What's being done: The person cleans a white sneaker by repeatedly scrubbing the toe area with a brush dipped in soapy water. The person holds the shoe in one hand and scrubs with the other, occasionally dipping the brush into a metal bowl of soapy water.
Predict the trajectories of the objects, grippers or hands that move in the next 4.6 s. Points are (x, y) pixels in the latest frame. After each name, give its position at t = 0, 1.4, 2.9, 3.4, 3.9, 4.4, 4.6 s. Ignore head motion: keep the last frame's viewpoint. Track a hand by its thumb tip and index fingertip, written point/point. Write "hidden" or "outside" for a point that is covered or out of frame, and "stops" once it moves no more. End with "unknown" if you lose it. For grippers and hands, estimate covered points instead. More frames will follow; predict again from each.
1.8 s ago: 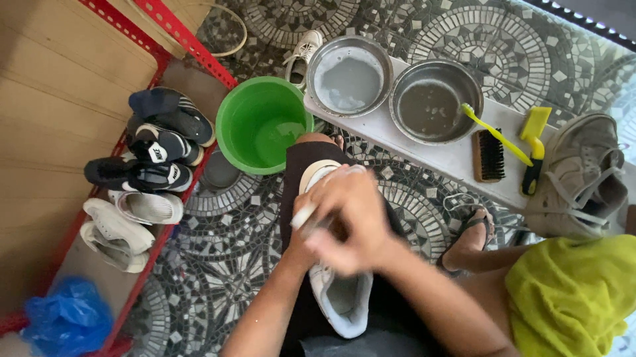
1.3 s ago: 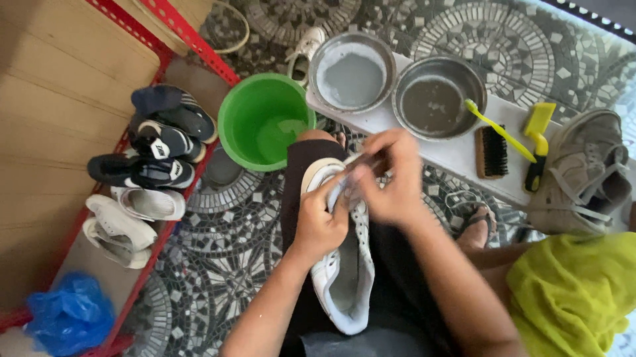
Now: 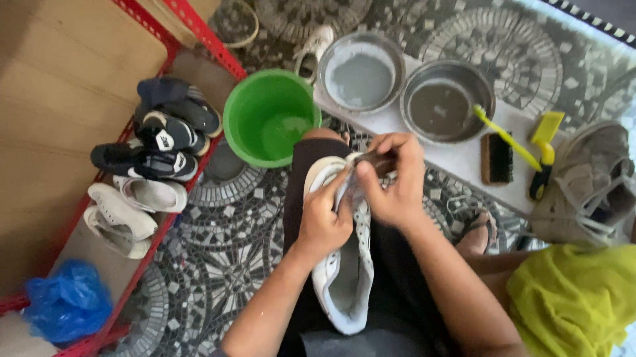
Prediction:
wooden brush with white bristles: (372, 163) (454, 89) (422, 81) (351, 86) (371, 65) (442, 118) (372, 178)
left hand: (349, 193)/(353, 168) (337, 178)/(343, 156) (332, 176)/(338, 154) (332, 173)/(339, 152) (330, 168)/(342, 163) (331, 157)/(342, 163) (332, 158)/(343, 163)
right hand: (356, 180)/(375, 169) (443, 108)/(458, 80) (416, 97)/(428, 70) (363, 92)/(351, 74) (378, 77)/(382, 55) (467, 113)/(453, 98) (376, 194)/(375, 173)

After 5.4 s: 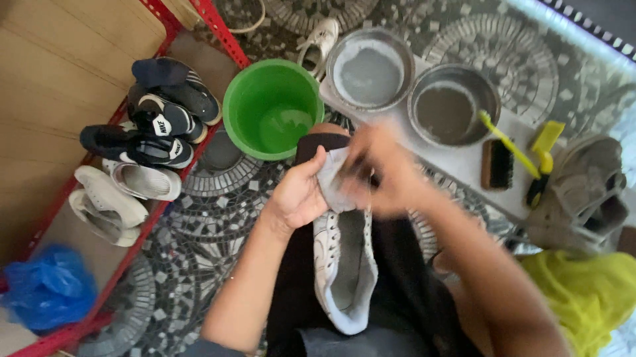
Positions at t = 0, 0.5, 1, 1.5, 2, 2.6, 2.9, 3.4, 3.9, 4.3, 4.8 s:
white laceless sneaker: (344, 242) (341, 257) (342, 245) (338, 247) (343, 238) (339, 242) (338, 240) (336, 239) (341, 239) (336, 253) (344, 240)
wooden brush with white bristles: (354, 171) (341, 205) (350, 134) (349, 209) (375, 163) (386, 147) (383, 160) (350, 210) (368, 172) (345, 218) (357, 149)
left hand: (325, 150)/(355, 157) (319, 151)/(349, 161) (323, 144)/(355, 158) (323, 147)/(355, 160) (325, 142)/(357, 154) (326, 141)/(346, 161) (330, 138)/(347, 160) (327, 146)/(340, 168) (328, 143)/(346, 163) (327, 150)/(355, 159) (320, 146)/(354, 158)
right hand: (339, 196)/(347, 176) (337, 214)/(342, 188) (336, 165)/(344, 136) (347, 226)/(350, 192) (361, 196)/(371, 162) (367, 187)/(383, 158) (369, 195)/(381, 165) (353, 233)/(364, 208) (359, 202)/(377, 172) (342, 229)/(358, 202) (338, 187)/(358, 154)

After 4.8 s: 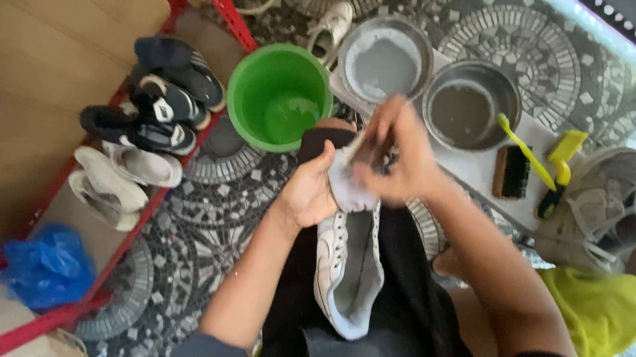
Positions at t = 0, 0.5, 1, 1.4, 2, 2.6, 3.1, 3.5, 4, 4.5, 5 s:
white laceless sneaker: (349, 243) (346, 245) (344, 251) (348, 256) (352, 243) (351, 260) (353, 245) (354, 235) (350, 249) (352, 238) (352, 239)
wooden brush with white bristles: (368, 151) (358, 197) (359, 210) (347, 201) (373, 172) (346, 191) (391, 157) (405, 144) (348, 185) (447, 122) (489, 131)
left hand: (328, 142)/(363, 157) (328, 140)/(374, 152) (326, 137)/(371, 139) (318, 139)/(380, 138) (370, 208)/(366, 142) (366, 188)/(375, 144) (365, 186)/(372, 177) (365, 180)/(375, 158) (365, 184)/(373, 176) (364, 186)/(374, 164) (353, 182)/(369, 154)
right hand: (346, 190)/(369, 156) (349, 225)/(372, 192) (356, 227)/(392, 206) (337, 230)/(375, 205) (367, 180)/(409, 165) (345, 204)/(393, 173) (367, 173)/(409, 153) (383, 160)/(421, 140) (338, 204)/(383, 175) (421, 124)/(451, 121) (499, 135)/(499, 117)

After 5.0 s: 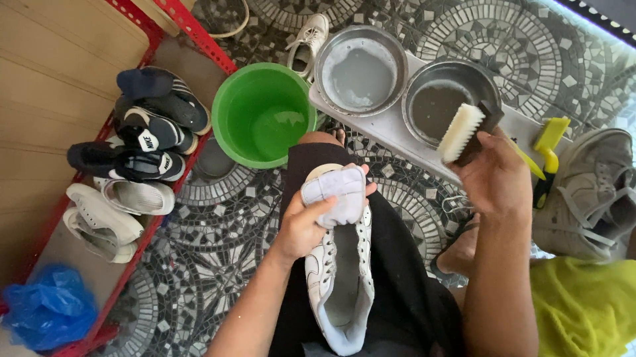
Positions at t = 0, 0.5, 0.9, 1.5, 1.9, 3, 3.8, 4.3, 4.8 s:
wooden brush with white bristles: (469, 133) (439, 110) (493, 62) (469, 87) (460, 94) (359, 70) outside (392, 40) (451, 137)
left hand: (335, 198)/(350, 168) (332, 186)/(352, 161) (343, 205)/(348, 158) (339, 213)/(343, 158) (337, 212)/(345, 155) (331, 217)/(342, 159) (332, 216)/(343, 159) (326, 209)/(344, 159) (353, 215)/(346, 159)
right hand: (479, 136)/(477, 119) (435, 120)/(448, 102) (480, 80)/(505, 51) (462, 100)/(481, 77) (448, 106)/(473, 84) (365, 83)/(361, 61) outside (394, 59)/(405, 32) (494, 133)/(465, 116)

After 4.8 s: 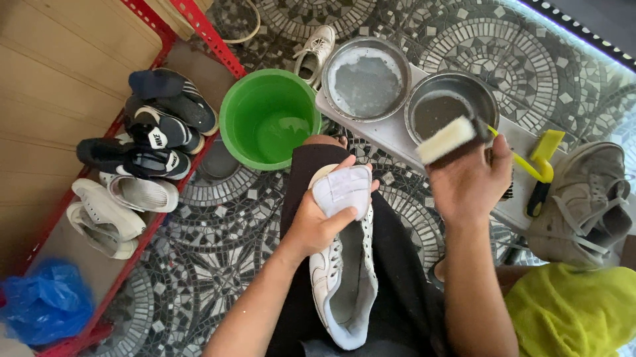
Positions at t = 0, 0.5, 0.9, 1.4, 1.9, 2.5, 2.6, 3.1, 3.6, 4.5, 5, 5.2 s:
white laceless sneaker: (342, 256) (343, 273) (343, 277) (348, 259) (344, 273) (344, 266) (339, 288) (342, 269) (345, 260) (339, 281) (342, 273) (345, 276)
wooden brush with white bristles: (453, 142) (346, 211) (335, 222) (382, 169) (338, 212) (369, 194) (333, 239) (368, 202) (389, 183) (335, 238) (372, 202) (348, 226)
left hand: (358, 212)/(353, 158) (361, 202)/(369, 190) (362, 201)/(368, 192) (369, 205)/(368, 194) (366, 207)/(364, 193) (363, 204)/(368, 199) (364, 205)/(370, 199) (373, 221)/(355, 200) (366, 213)/(361, 200) (366, 209)/(368, 206) (360, 219)/(367, 217) (360, 220)/(364, 217)
right hand: (493, 138)/(467, 123) (339, 223)/(359, 195) (325, 240)/(339, 213) (356, 182)/(370, 164) (327, 221)/(343, 195) (354, 205)/(372, 183) (323, 247)/(341, 217) (357, 213)/(375, 190) (367, 200)/(387, 182) (320, 254)/(335, 222) (358, 211)/(373, 186) (341, 224)/(356, 199)

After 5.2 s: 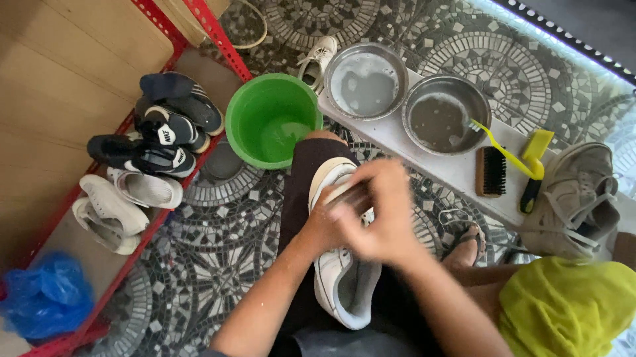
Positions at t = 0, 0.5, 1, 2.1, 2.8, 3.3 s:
white laceless sneaker: (344, 254) (343, 248) (341, 244) (339, 244) (343, 249) (342, 236)
wooden brush with white bristles: (349, 197) (352, 189) (393, 157) (369, 170) (357, 180) (438, 155)
left hand: (359, 200)/(363, 198) (361, 203)/(367, 199) (358, 199)/(368, 190) (356, 198)/(357, 196) (363, 194)/(366, 197) (360, 184)/(363, 157)
right hand: (342, 195)/(356, 173) (338, 200)/(354, 177) (372, 167)/(390, 149) (350, 180)/(369, 159) (340, 188)/(357, 166) (457, 148)/(459, 141)

